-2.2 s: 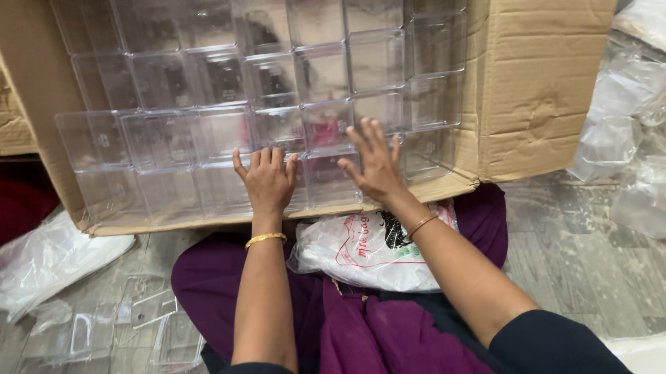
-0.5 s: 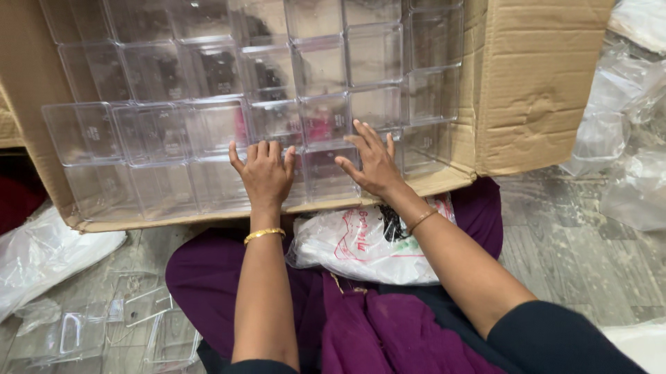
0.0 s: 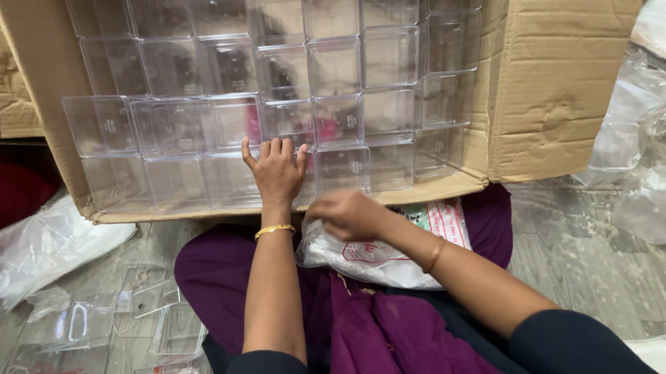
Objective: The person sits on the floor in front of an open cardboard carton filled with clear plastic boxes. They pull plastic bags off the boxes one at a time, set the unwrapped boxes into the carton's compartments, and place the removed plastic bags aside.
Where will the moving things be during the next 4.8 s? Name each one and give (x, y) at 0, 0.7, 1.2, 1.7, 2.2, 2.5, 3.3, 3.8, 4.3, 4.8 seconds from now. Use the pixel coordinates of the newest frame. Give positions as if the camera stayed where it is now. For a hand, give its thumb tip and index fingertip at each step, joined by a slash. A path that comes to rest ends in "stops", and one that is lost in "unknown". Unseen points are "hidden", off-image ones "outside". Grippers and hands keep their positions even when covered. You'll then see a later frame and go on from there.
bunch of translucent plastic bags: hidden hidden hidden hidden hidden hidden (311, 176) (361, 140) (366, 149) (331, 179)
left hand: (305, 145)/(290, 148) (305, 145)/(290, 148) (307, 144)/(292, 147) (308, 144)/(293, 147) (309, 143)/(294, 146) (309, 143)/(294, 145) (296, 149)/(291, 146) (291, 138)/(302, 140) (329, 172)/(327, 163) (285, 198)/(291, 195)
right hand: (331, 219)/(317, 211) (343, 245)/(342, 244) (332, 242)/(324, 239) (338, 240)/(328, 230) (334, 239)/(328, 231) (337, 240)/(334, 233) (345, 143)/(347, 128) (409, 100)/(410, 93) (411, 118)/(416, 110) (388, 121)/(377, 119)

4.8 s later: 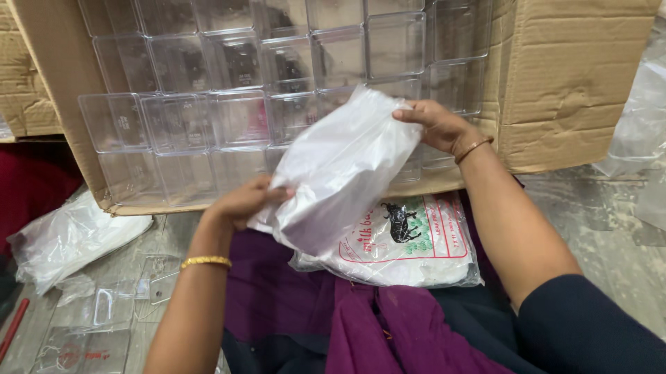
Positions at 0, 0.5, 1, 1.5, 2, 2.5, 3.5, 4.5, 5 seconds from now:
bunch of translucent plastic bags: (338, 171) (331, 187) (328, 180) (323, 23) (285, 182) (296, 198) stops
left hand: (293, 191)/(299, 188) (286, 204)/(290, 197) (276, 205)/(281, 195) (216, 88)/(278, 91) (258, 116)/(263, 120) (293, 130)/(294, 120) (296, 130)/(299, 124) (297, 130)/(301, 124) (298, 133)/(306, 135)
right hand: (396, 112)/(385, 110) (381, 116)/(373, 119) (376, 103)/(371, 102) (359, 73)/(350, 42) (310, 254)/(297, 245) (298, 166)/(296, 128) (311, 143)/(318, 138) (351, 145)/(349, 139) (352, 146)/(349, 140)

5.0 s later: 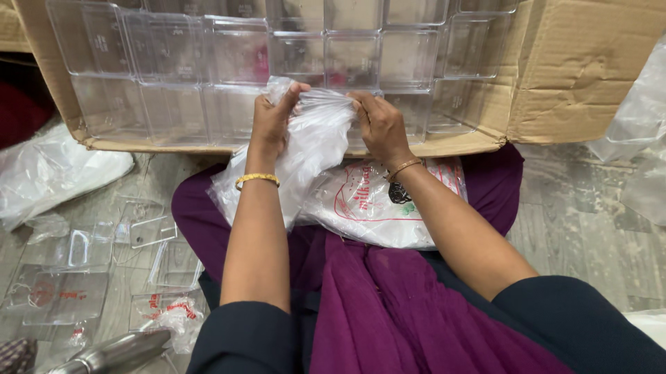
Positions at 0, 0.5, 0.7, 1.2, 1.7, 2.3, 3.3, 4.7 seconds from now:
bunch of translucent plastic bags: (295, 156) (301, 163) (293, 174) (268, 185) (263, 182) (235, 192) (284, 167) (286, 158)
clear plastic box: hidden hidden hidden (353, 119) (341, 101) (321, 128) (462, 125) (469, 131)
thin clear plastic bag: hidden hidden (364, 117) (344, 140) (336, 134) (315, 139) (459, 113) (467, 109)
left hand: (299, 82)/(307, 86) (300, 73)/(305, 86) (316, 101)/(311, 117) (314, 108)/(325, 89) (293, 71)/(293, 97) (274, 77)/(262, 106) (281, 65)/(298, 64) (266, 82)/(276, 86)
right hand: (356, 103)/(352, 96) (373, 94)/(365, 101) (419, 91)/(410, 97) (389, 99)/(379, 83) (379, 64)/(369, 61) (333, 71)/(331, 84) (432, 81)/(436, 56) (332, 63)/(322, 62)

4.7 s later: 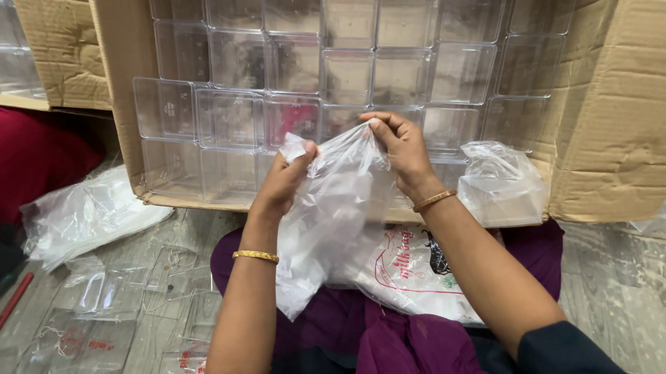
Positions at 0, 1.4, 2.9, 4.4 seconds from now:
bunch of translucent plastic bags: (321, 213) (262, 236) (286, 233) (300, 219)
clear plastic box: hidden (366, 186) (447, 178) (447, 178)
thin clear plastic bag: (354, 151) (362, 169) (451, 144) (451, 144)
left hand: (308, 142)/(316, 145) (320, 145)/(327, 153) (312, 145)/(327, 149) (301, 111)/(324, 125)
right hand: (370, 127)/(360, 126) (383, 130)/(377, 139) (385, 158)/(391, 136) (372, 151)/(364, 169)

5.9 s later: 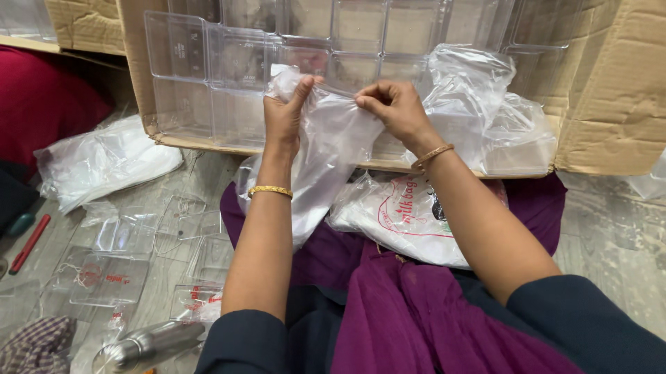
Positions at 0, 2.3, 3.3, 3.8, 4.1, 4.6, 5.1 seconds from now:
bunch of translucent plastic bags: (312, 166) hidden (270, 201) (227, 177) (235, 175) (238, 188) (219, 171)
clear plastic box: hidden (349, 123) (349, 123) (349, 137) (352, 139) (316, 122) (311, 172)
thin clear plastic bag: hidden hidden (337, 159) (351, 174) (353, 166) (324, 109) (293, 178)
right hand: (358, 102)/(355, 99) (401, 111)/(385, 117) (392, 131)/(385, 141) (381, 118)/(370, 103) (386, 109)/(380, 98) (326, 99)/(332, 83) (303, 110)/(285, 125)

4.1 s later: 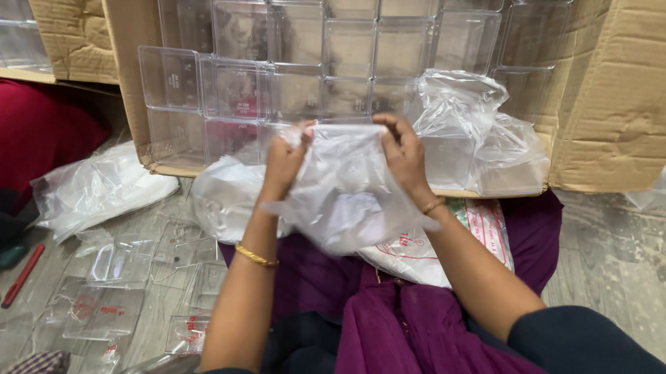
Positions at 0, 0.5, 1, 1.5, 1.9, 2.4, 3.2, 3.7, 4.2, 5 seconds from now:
bunch of translucent plastic bags: (231, 199) (234, 211) (215, 197) (271, 198) (274, 189) (278, 188) (278, 205) (191, 216) (191, 212) (231, 256)
clear plastic box: (347, 161) (311, 144) (307, 196) (389, 101) (461, 100) stops
clear plastic box: (287, 144) (287, 144) (287, 144) (287, 144) (287, 144) (287, 144) (287, 144) (287, 144) (286, 150) (295, 180)
thin clear plastic bag: (349, 187) (319, 130) (289, 202) (389, 94) (470, 89) (475, 92) stops
thin clear plastic bag: hidden hidden hidden hidden hidden hidden (306, 175) (304, 194) (292, 197) (284, 196)
left hand: (311, 126)/(314, 119) (273, 125)/(270, 121) (290, 99)/(289, 106) (283, 125)/(283, 111) (282, 107)/(296, 112) (282, 108)/(292, 110) (268, 135)/(276, 129) (246, 146)/(250, 120) (256, 147)/(268, 119) (273, 172)/(278, 181)
right hand: (380, 129)/(373, 118) (321, 121)/(325, 105) (297, 136)/(280, 149) (429, 58)/(429, 71) (455, 63)/(489, 29) (317, 136)/(311, 129) (326, 136)/(316, 143) (310, 125)/(300, 113) (323, 133)/(310, 121) (317, 149)/(310, 162)

